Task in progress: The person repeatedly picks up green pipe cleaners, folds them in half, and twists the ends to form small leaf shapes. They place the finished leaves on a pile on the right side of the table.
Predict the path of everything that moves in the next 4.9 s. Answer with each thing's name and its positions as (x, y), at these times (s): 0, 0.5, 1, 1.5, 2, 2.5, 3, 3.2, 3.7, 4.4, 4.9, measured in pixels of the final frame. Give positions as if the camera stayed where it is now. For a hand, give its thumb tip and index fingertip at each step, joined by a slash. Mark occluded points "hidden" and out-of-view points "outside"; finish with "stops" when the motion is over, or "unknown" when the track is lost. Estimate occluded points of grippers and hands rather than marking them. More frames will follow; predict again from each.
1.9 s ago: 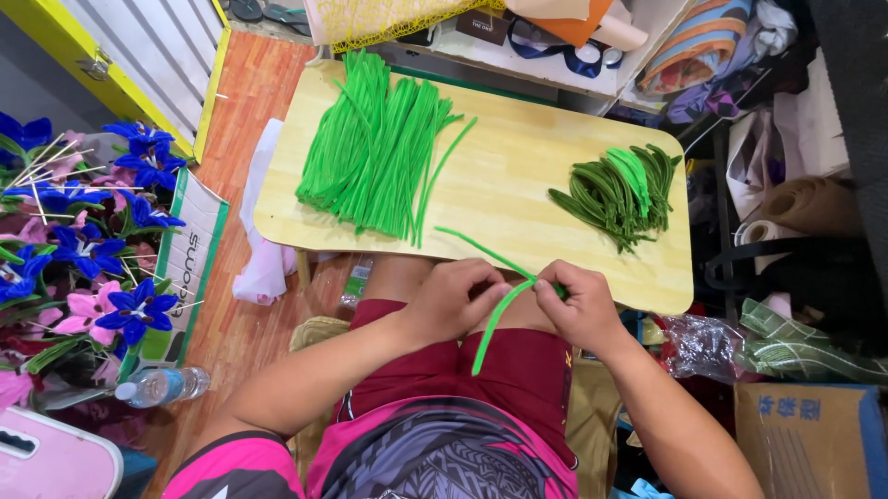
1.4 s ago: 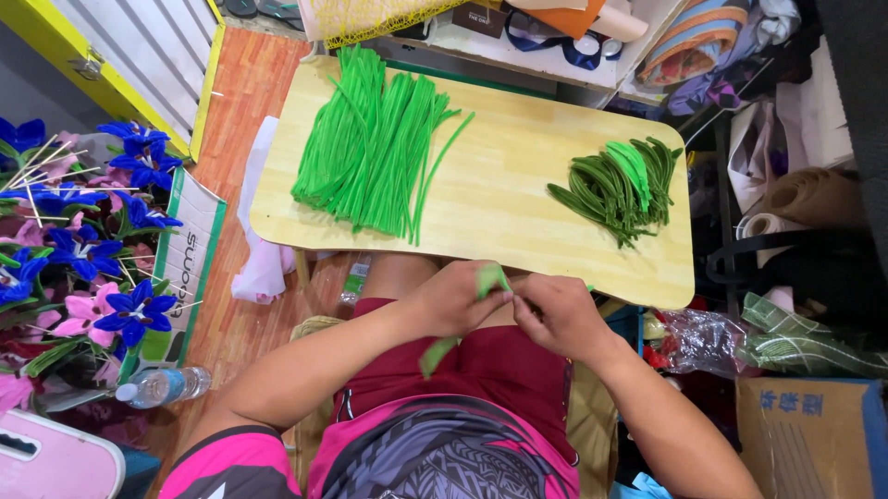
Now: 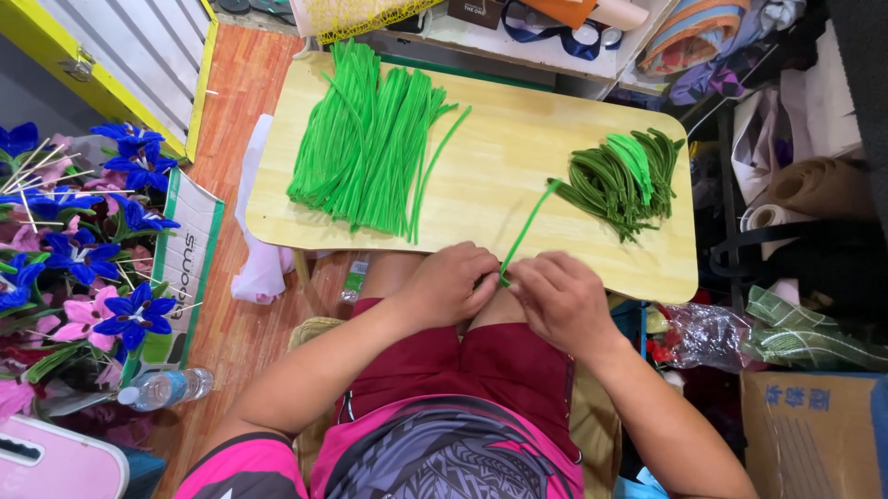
green pipe cleaner leaf: (505, 272) (516, 236) (513, 238) (502, 257) (505, 260) (514, 286) (504, 276) (503, 269) (505, 251) (543, 217) (508, 220)
left hand: (498, 276)/(494, 278) (512, 225)/(508, 236) (508, 235)/(514, 229) (500, 237)/(507, 244) (494, 219)/(501, 224) (496, 238)/(499, 235) (491, 232)/(494, 235) (486, 228)/(489, 232) (477, 217)/(480, 218) (489, 230)/(481, 203) (505, 280)/(547, 234)
right hand: (514, 282)/(507, 269) (523, 244)/(522, 235) (527, 229)/(525, 229) (518, 247)/(514, 243) (504, 242)/(501, 241) (504, 260)/(496, 268) (504, 262)/(497, 262) (508, 269)/(501, 268) (516, 272)/(507, 275) (557, 256)/(543, 272) (544, 258)/(556, 233)

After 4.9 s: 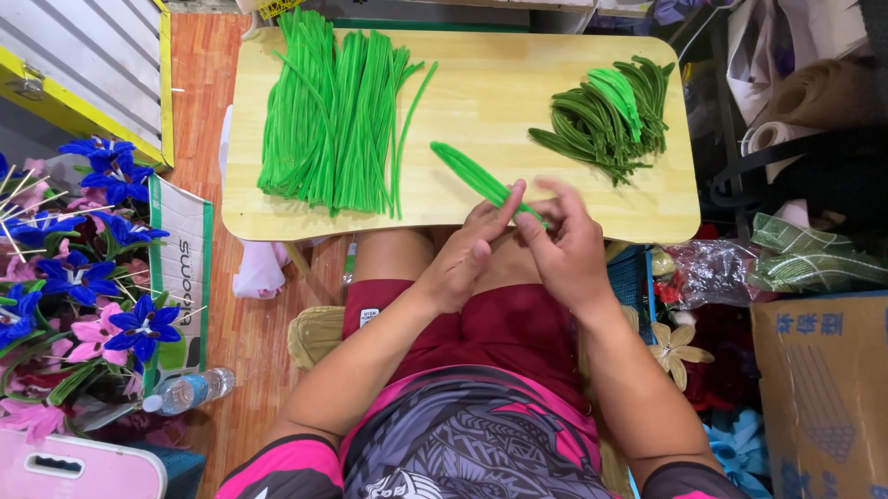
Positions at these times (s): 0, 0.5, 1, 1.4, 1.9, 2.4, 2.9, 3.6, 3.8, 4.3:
green pipe cleaner leaf: (480, 180) (473, 184) (506, 208) (514, 207) (520, 216) (498, 179) (506, 198) (512, 228) (497, 233) (495, 211)
left hand: (479, 245)/(523, 189) (467, 243)/(520, 183) (512, 208)/(515, 185) (505, 205)/(494, 205) (515, 218)/(503, 210) (490, 174)/(483, 179) (505, 199)/(505, 204) (504, 226)/(514, 238) (499, 214)/(512, 224) (499, 207)/(500, 216)
right hand: (524, 215)/(535, 186) (525, 205)/(526, 196) (514, 206)/(515, 205) (516, 210)/(524, 199) (533, 201)/(536, 204) (502, 196)/(504, 206) (519, 201)/(522, 210) (516, 223)/(512, 232) (503, 211)/(502, 222) (512, 204)/(509, 215)

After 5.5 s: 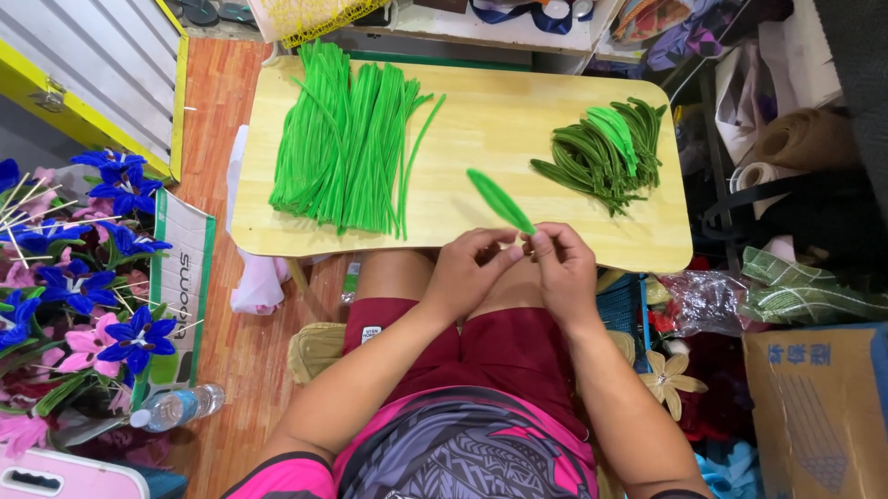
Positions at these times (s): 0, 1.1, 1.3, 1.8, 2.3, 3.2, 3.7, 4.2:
green pipe cleaner leaf: (502, 204) (469, 220) (476, 212) (489, 213) (617, 131) (603, 127) stops
green pipe cleaner: (411, 161) (411, 161) (411, 161) (411, 161) (411, 161) (411, 161) (401, 144) (436, 110)
left hand: (521, 251)/(515, 237) (454, 194)/(445, 179) (510, 246)/(509, 236) (452, 197)/(444, 185) (476, 207)/(472, 201) (442, 192)/(444, 189) (453, 186)/(457, 188) (474, 203)/(476, 210)
right hand: (540, 231)/(530, 232) (504, 252)/(496, 268) (508, 245)/(497, 260) (522, 242)/(514, 249) (624, 161)/(644, 151) (399, 165)/(422, 177) (392, 176)/(409, 187) (437, 144)/(443, 136)

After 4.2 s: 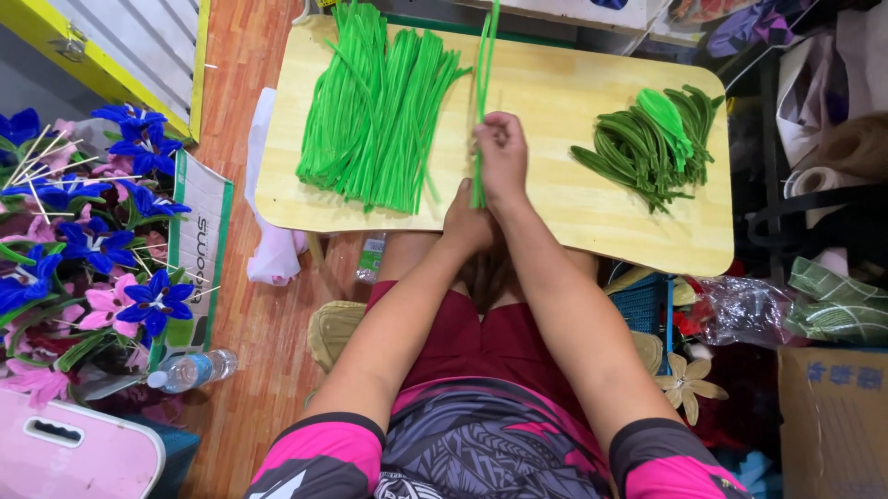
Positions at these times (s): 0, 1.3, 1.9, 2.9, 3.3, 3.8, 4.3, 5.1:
green pipe cleaner: (484, 90) (531, 160) (500, 217) (459, 197) (459, 202) (507, 196) (528, 202) (511, 194)
green pipe cleaner: (480, 90) (495, 155) stops
left hand: (512, 193)/(512, 200) (484, 160)/(478, 141) (462, 152)/(471, 141) (429, 138)/(441, 172) (431, 144)/(435, 176) (443, 126)/(448, 160) (457, 130)/(461, 166) (500, 200)/(508, 194)
right hand: (480, 127)/(487, 119) (538, 190)/(537, 182) (513, 209)/(506, 209) (466, 207)/(474, 218) (466, 206)/(471, 216) (504, 208)/(513, 205) (539, 218)/(536, 212) (529, 192)/(536, 189)

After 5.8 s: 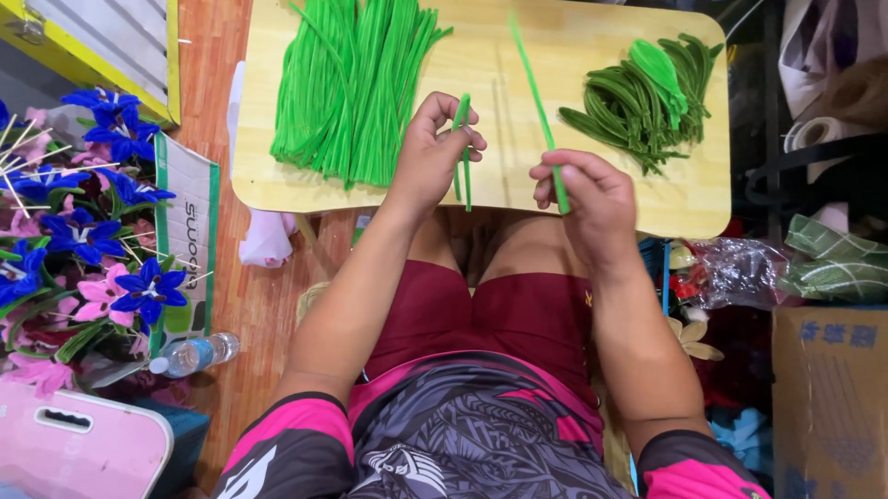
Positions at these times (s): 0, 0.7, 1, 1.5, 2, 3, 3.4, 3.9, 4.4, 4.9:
green pipe cleaner: (462, 143) (538, 164) (544, 157) (467, 183) hidden hidden hidden hidden (490, 277) (505, 235)
green pipe cleaner: (541, 114) (566, 192) (562, 175) (505, 153) (594, 224) (563, 268) (643, 188) (627, 203) (579, 192) (618, 166)
left hand: (468, 128)/(466, 115) (545, 173)/(547, 161) (546, 172)/(555, 182) (469, 118)/(483, 125) (507, 155)/(504, 176) (571, 216)/(570, 221) (583, 205)/(590, 228) (575, 228)/(570, 240) (534, 227)/(534, 237) (519, 208)/(520, 206)
right hand: (565, 171)/(552, 157) (572, 190)/(555, 207) (563, 183)/(598, 149) (547, 220)/(573, 166) (743, 161)/(700, 158) (577, 171)/(578, 157) (729, 161)/(717, 139) (768, 140)/(744, 136) (680, 120)/(661, 118) (534, 194)/(535, 203)

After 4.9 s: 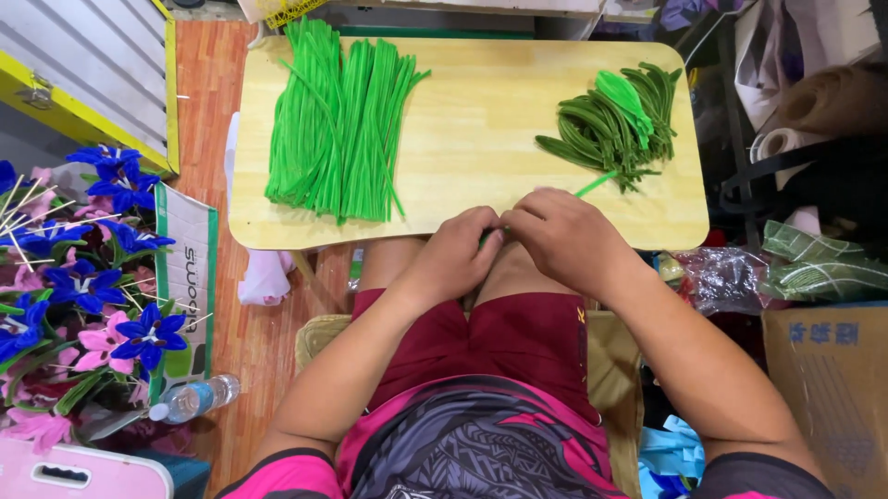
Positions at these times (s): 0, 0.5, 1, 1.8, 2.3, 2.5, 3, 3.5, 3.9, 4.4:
green pipe cleaner: (490, 259) (502, 220) (518, 232) (530, 255) (527, 243) (532, 253) (529, 244) (533, 256) (535, 259) (529, 228)
green pipe cleaner: (588, 189) (534, 210) (555, 214) (552, 304) (566, 219) (561, 250) (553, 278) (496, 281) (503, 307) (542, 266)
left hand: (501, 233)/(502, 231) (488, 223)/(483, 226) (510, 233)/(501, 236) (522, 252)/(525, 263) (519, 243)/(504, 245) (526, 252)/(514, 262) (525, 247)/(511, 252) (529, 253)/(529, 265) (549, 269)/(548, 258) (524, 225)/(526, 215)
right hand: (512, 219)/(515, 227) (524, 232)/(539, 224) (519, 228)/(516, 230) (541, 251)/(533, 253) (528, 243)/(528, 246) (532, 255)/(527, 251) (559, 232)/(553, 226) (536, 249)/(535, 251) (532, 246)/(543, 245) (537, 221)/(537, 219)

